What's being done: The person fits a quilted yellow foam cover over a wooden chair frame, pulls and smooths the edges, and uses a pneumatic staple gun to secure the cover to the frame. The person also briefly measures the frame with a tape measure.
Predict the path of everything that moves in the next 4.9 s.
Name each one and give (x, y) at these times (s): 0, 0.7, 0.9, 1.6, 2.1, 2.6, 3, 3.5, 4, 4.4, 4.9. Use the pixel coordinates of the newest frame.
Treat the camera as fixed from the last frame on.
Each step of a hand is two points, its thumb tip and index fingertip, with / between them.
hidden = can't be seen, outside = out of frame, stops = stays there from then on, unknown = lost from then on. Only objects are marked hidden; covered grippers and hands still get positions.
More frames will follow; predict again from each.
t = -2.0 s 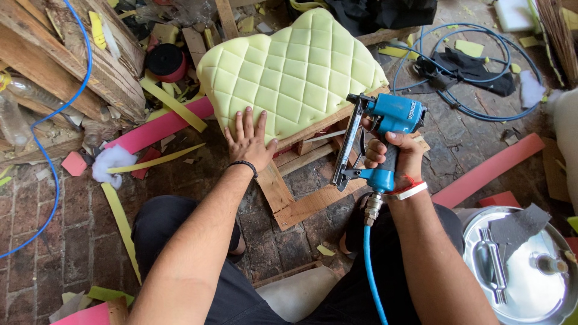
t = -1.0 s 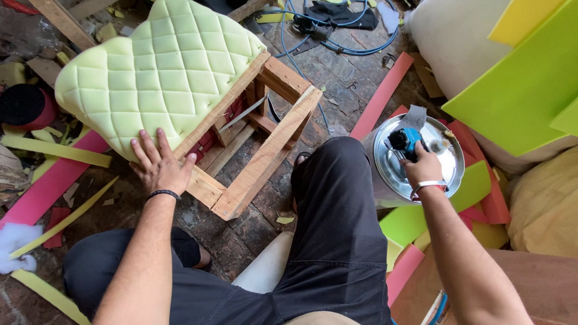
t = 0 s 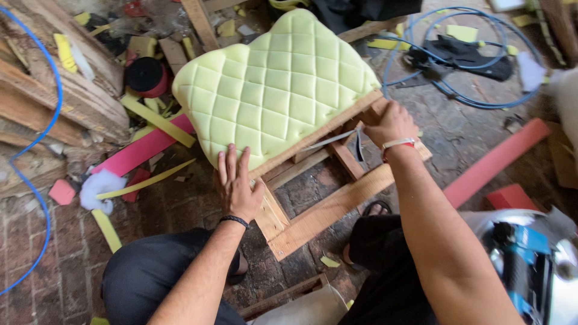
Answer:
wooden chair frame with quilted yellow foam cover: (294, 126) (225, 155) (224, 155) (246, 146) (271, 142) (267, 142) (263, 141) stops
left hand: (257, 180)/(246, 148) (169, 228)/(152, 230) (171, 234)/(169, 240) (178, 227)/(188, 223) (183, 189)/(199, 184) (238, 174)/(207, 151) (269, 158)/(244, 128) (290, 127)/(279, 102) (268, 136)/(247, 105) (266, 135)/(244, 108) (237, 161)/(223, 133)
right hand: (365, 127)/(390, 105) (281, 131)/(280, 152) (286, 118)/(263, 153) (266, 129)/(261, 137) (253, 158)/(249, 166) (292, 176)/(307, 165) (308, 149)/(308, 137) (321, 145)/(306, 122) (308, 160)/(301, 118) (302, 161)/(303, 118) (300, 154)/(304, 117)

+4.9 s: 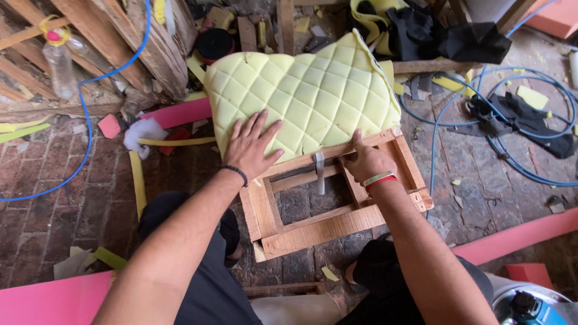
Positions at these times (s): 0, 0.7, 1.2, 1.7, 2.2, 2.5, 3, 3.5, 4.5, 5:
blue tape measure: hidden outside outside outside (173, 78) (261, 186) (349, 211) (377, 203) (412, 239) (409, 238)
left hand: (284, 150)/(279, 120) (287, 178)/(280, 152) outside outside (196, 93)/(157, 52) (264, 204)/(252, 156) (335, 220)/(339, 196) (371, 183)/(366, 185) (373, 126)/(364, 122) (371, 122)/(365, 122)
right hand: (343, 163)/(358, 130) outside outside outside outside (285, 155)/(256, 187) (349, 214)/(342, 193) (382, 193)/(376, 189) (408, 219)/(402, 220) (405, 217)/(400, 218)

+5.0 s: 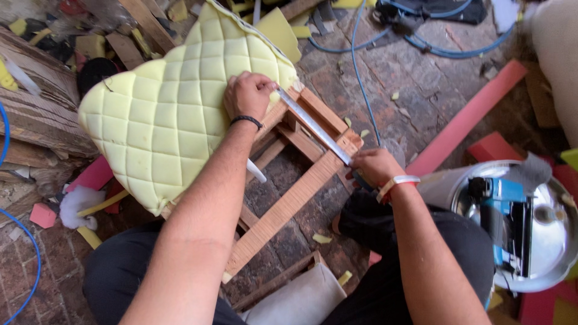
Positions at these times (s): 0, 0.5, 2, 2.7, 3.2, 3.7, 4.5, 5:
blue tape measure: (362, 178) (362, 177) (358, 176) (280, 266) (275, 269) (276, 269) (247, 222) outside
left hand: (276, 86)/(270, 88) (276, 85)/(273, 84) (275, 85)/(272, 83) (183, 159)/(184, 157) (195, 158)/(192, 160) (195, 159)/(192, 160) (172, 168)/(167, 162) outside
right hand: (351, 160)/(348, 163) (352, 161)/(349, 162) (352, 164)/(352, 165) (275, 238)/(277, 241) (278, 238)/(279, 239) (276, 237)/(277, 241) (264, 200)/(265, 212) outside/(12, 276)

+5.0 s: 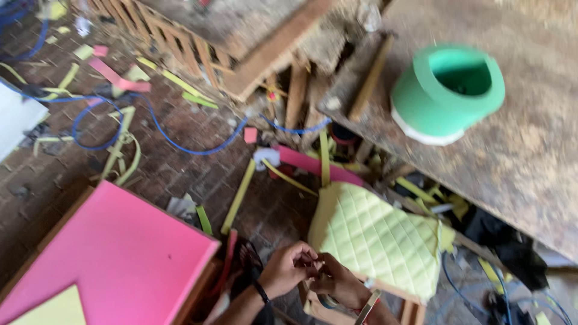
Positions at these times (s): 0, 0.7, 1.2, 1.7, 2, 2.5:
blue tape measure: (325, 293) (238, 194) (190, 176) (142, 144) (95, 98) (43, 64)
left hand: (315, 267)/(312, 257) (212, 171)/(211, 166) (140, 175)/(138, 172) (117, 150)/(114, 147) (81, 103)/(77, 101) (22, 67)/(15, 69)
right hand: (313, 284)/(310, 261) (221, 186)/(229, 175) (167, 175)/(178, 179) (120, 146)/(129, 146) (72, 102)/(77, 112) (27, 73)/(32, 83)

